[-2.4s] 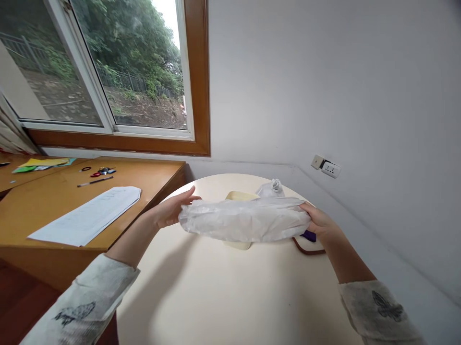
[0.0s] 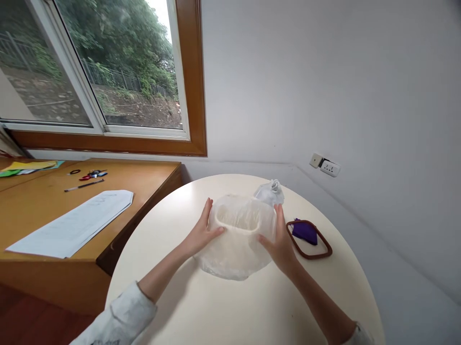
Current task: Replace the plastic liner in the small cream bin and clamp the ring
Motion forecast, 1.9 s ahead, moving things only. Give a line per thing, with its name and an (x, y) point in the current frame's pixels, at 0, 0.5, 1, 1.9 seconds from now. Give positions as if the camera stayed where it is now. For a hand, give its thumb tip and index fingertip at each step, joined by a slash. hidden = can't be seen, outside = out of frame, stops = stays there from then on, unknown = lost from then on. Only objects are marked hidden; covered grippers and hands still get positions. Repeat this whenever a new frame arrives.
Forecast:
left hand: (223, 226)/(209, 198) (228, 250)/(220, 221) (214, 257)/(219, 240) (224, 240)/(223, 250)
right hand: (259, 233)/(281, 205) (251, 258)/(257, 233) (262, 256)/(253, 246) (257, 250)/(255, 254)

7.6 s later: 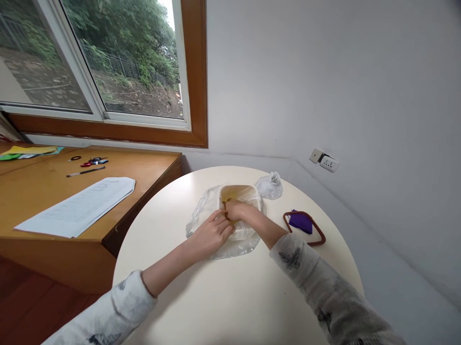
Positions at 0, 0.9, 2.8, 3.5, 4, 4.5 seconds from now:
translucent white plastic liner: (228, 225) (223, 240) (233, 246) (239, 247) (235, 246) (231, 246)
small cream bin: (239, 213) (230, 213) (249, 224) (254, 226) (240, 225) (237, 224)
left hand: (229, 229)/(231, 233) (230, 214)/(217, 226) (242, 250)/(234, 257) (245, 250)/(244, 255) (236, 242)/(227, 247) (225, 217)/(230, 219)
right hand: (224, 216)/(227, 213) (244, 230)/(245, 225) unknown

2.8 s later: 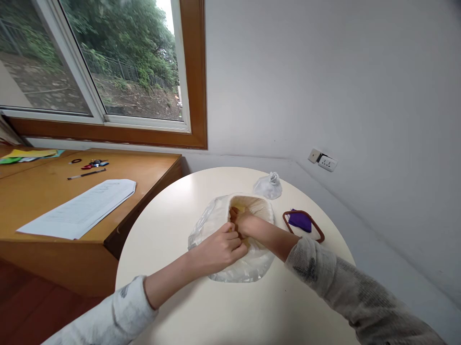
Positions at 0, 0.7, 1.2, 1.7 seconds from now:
small cream bin: (249, 222) (254, 225) (241, 224) (238, 223)
left hand: (243, 247)/(236, 254) (246, 248)/(244, 253) (237, 240)/(228, 245) (226, 216)/(230, 218)

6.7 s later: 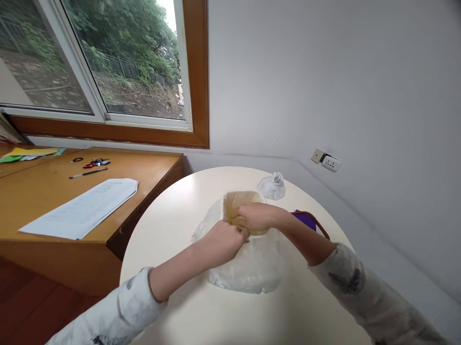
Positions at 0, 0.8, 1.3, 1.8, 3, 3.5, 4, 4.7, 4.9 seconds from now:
brown square clamp ring: (310, 226) (310, 226) (310, 226) (310, 226) (297, 198) (240, 182) (243, 196) (240, 205) (240, 206)
left hand: (240, 238)/(239, 243) (241, 235)/(222, 192) (209, 199)/(220, 193) (213, 220)/(216, 216) (210, 197)/(210, 195) (216, 176)/(214, 164) (225, 196)/(229, 186) (226, 212)/(229, 204) (225, 212)/(228, 209)
right hand: (246, 225)/(243, 227) (265, 196)/(257, 187) unknown

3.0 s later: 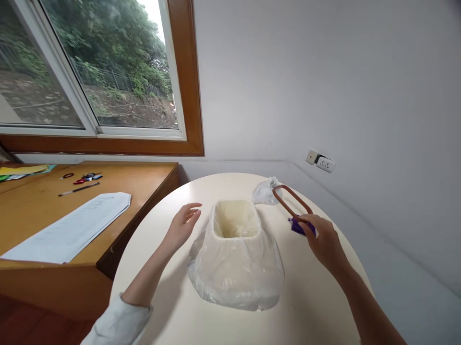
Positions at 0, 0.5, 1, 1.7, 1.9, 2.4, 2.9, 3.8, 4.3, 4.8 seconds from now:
brown square clamp ring: (292, 204) (232, 193) (236, 207) (234, 217) (234, 217) (234, 218) (236, 205) (250, 193) (245, 206) (236, 218)
left hand: (203, 210)/(204, 207) (207, 189)/(205, 176) (217, 209)/(221, 197) (219, 226)/(222, 217) (218, 226)/(221, 222) (218, 227)/(221, 221) (217, 205)/(217, 194) (223, 233)/(222, 237) (212, 213)/(215, 201) (224, 232)/(226, 235)
right hand: (303, 224)/(298, 221) (260, 211)/(250, 212) (260, 225)/(255, 226) (260, 236)/(255, 236) (259, 236)/(255, 236) (258, 238)/(255, 237) (261, 231)/(256, 227) (270, 218)/(267, 213) (271, 223)/(267, 218) (266, 214)/(259, 208)

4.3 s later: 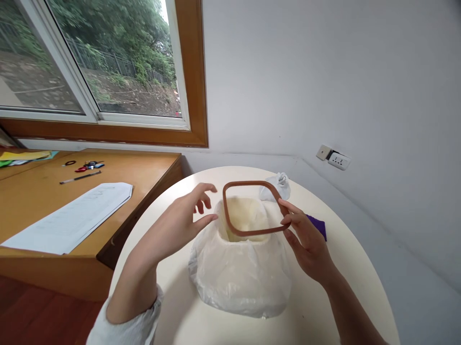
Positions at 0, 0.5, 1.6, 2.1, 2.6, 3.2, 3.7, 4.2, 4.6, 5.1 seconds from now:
translucent white plastic liner: (241, 263) (241, 263) (241, 263) (241, 263) (241, 263) (241, 263) (241, 263) (241, 263) (241, 263) (245, 274)
brown square clamp ring: (256, 208) (246, 222) (245, 218) (244, 217) (244, 220) (243, 219) (243, 220) (245, 219) (245, 219) (247, 232)
small cream bin: (243, 240) (243, 240) (243, 240) (243, 240) (243, 240) (243, 240) (243, 240) (243, 240) (243, 240) (247, 252)
left hand: (218, 216)/(221, 201) (233, 242)/(234, 243) (258, 244)/(252, 251) (258, 242)/(257, 249) (258, 244)/(253, 250) (239, 206)/(240, 194) (241, 212)/(234, 198) (245, 214)/(235, 198) (246, 214)/(236, 202) (219, 217)/(232, 217)
right hand: (287, 230)/(282, 225) (281, 219)/(271, 211) (264, 201)/(254, 194) (258, 198)/(244, 191) (256, 200)/(243, 197) (253, 202)/(243, 199) (253, 202)/(242, 197) (254, 202)/(243, 192) (263, 193)/(254, 183) (319, 235)/(310, 225)

